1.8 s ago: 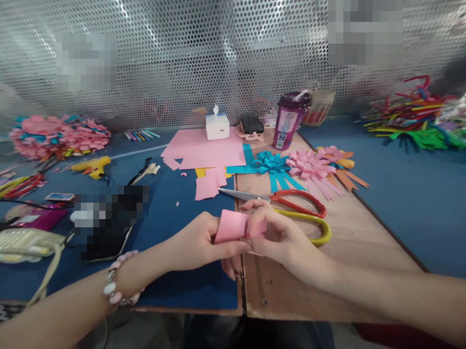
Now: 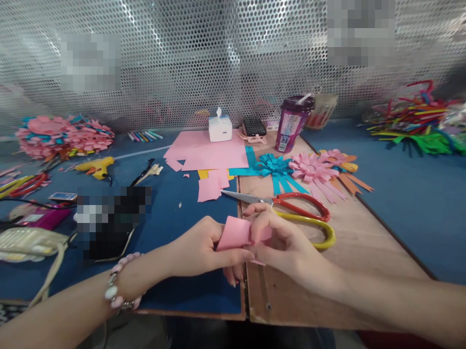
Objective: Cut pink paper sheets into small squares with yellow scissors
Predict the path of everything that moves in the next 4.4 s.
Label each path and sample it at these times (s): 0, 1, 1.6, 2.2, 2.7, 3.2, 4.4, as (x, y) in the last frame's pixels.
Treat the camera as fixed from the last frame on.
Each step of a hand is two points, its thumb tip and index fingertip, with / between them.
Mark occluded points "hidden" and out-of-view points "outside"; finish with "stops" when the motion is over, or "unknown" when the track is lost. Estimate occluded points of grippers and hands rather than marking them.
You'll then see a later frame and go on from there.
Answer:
small pink paper sheet: (237, 234) (238, 206) (239, 219) (236, 231) (236, 229) (236, 229) (252, 254)
left hand: (253, 258)/(242, 277) (228, 200)/(241, 227) (232, 207)/(245, 212) (235, 210)/(247, 216) (235, 206)/(246, 211) (233, 203)/(244, 211) (240, 254)/(236, 224)
right hand: (247, 248)/(265, 249) (256, 213)/(257, 215) (261, 213)/(253, 199) (258, 217)/(245, 203) (259, 218)/(244, 206) (260, 218)/(245, 209) (262, 227)/(257, 223)

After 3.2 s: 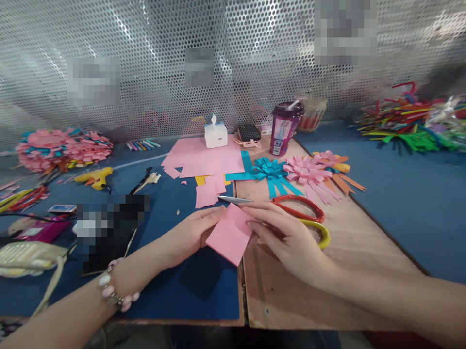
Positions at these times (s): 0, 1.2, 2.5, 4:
scissors with yellow and red handles: (287, 207) (287, 207) (282, 212) (245, 191)
small pink paper sheet: (232, 234) (248, 258) (208, 198) (242, 265)
left hand: (228, 208)/(240, 215) (236, 259)/(231, 229) (200, 193)/(202, 189) (243, 236)/(249, 240)
right hand: (254, 222)/(240, 214) (257, 231)/(251, 228) (293, 225)/(303, 218) (248, 232)/(256, 186)

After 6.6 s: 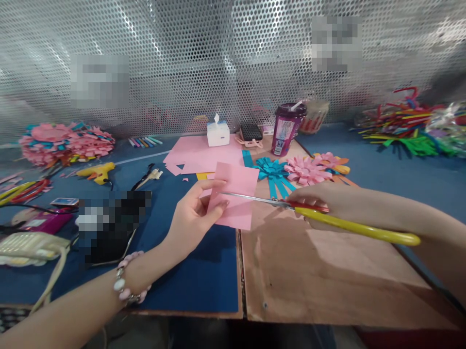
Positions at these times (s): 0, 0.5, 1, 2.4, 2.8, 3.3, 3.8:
scissors with yellow and red handles: (297, 207) (297, 206) (299, 194) (295, 194) (297, 192) (300, 200) (304, 210)
small pink paper sheet: (234, 195) (235, 197) (220, 198) (230, 228) (221, 208) (220, 198) (231, 212)
left hand: (227, 202)/(224, 186) (228, 203)/(217, 174) (221, 198)/(221, 194) (221, 231)/(238, 219) (214, 207)/(221, 194) (216, 199)/(206, 186) (215, 201)/(216, 192)
right hand: (303, 212)/(287, 213) (302, 213)/(290, 213) (299, 208)/(294, 204) (291, 205)/(289, 203) (293, 201)/(290, 199) unknown

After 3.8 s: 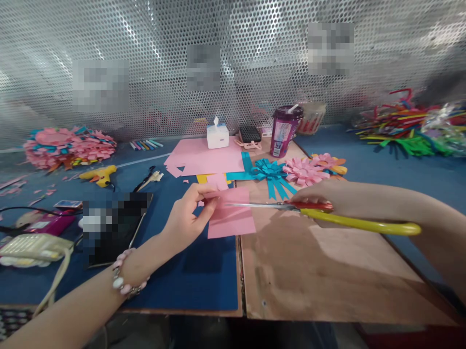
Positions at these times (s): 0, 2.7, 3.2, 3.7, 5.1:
scissors with yellow and red handles: (302, 209) hidden hidden (297, 218) (295, 219)
small pink paper sheet: (231, 212) (238, 222) (236, 221) stops
left hand: (215, 202)/(216, 193) (220, 204)/(226, 199) stops

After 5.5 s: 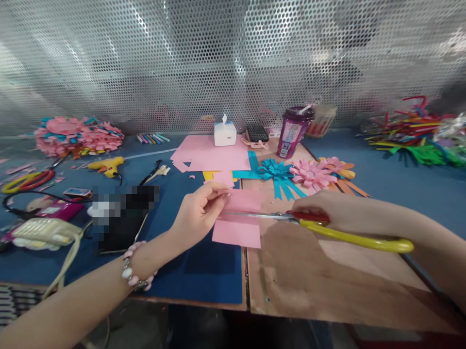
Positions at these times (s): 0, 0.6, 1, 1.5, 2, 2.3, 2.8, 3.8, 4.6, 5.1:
scissors with yellow and red handles: (300, 221) (295, 222) (294, 221) (293, 222) (291, 222) (291, 222) (289, 221) (286, 222) (281, 220) (279, 221)
small pink paper sheet: (238, 219) (232, 214) (231, 212) stops
left hand: (226, 198)/(230, 194) (222, 190)/(226, 187) (221, 189)/(225, 187) (222, 189)/(226, 186) (222, 189)/(226, 188) (222, 189)/(226, 187) (222, 187)/(225, 186) (222, 188)/(224, 187) (225, 188)/(226, 187) (226, 190)/(227, 192)
right hand: (301, 221)/(296, 227) (300, 227)/(297, 231) (301, 225)/(300, 231) (304, 226)/(301, 231) (313, 226)/(304, 231) (311, 226)/(305, 230) (310, 226)/(307, 230) (301, 224)/(298, 234) (284, 228)/(290, 228) (283, 220)/(293, 226)

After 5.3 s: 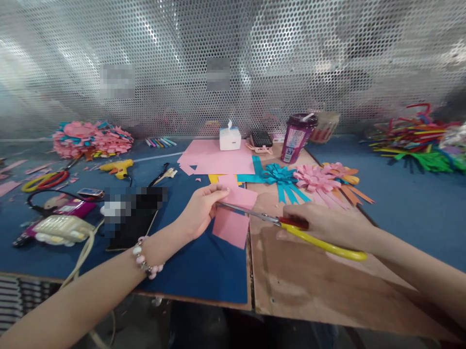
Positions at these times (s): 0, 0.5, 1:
scissors with yellow and red handles: (282, 224) (287, 206) (287, 206)
small pink paper sheet: (235, 211) (235, 205) (241, 241)
left hand: (232, 191)/(232, 193) (225, 192)/(226, 189) (231, 221)/(232, 223)
right hand: (285, 223)/(296, 230) (291, 205)/(305, 214) (293, 208)/(308, 214)

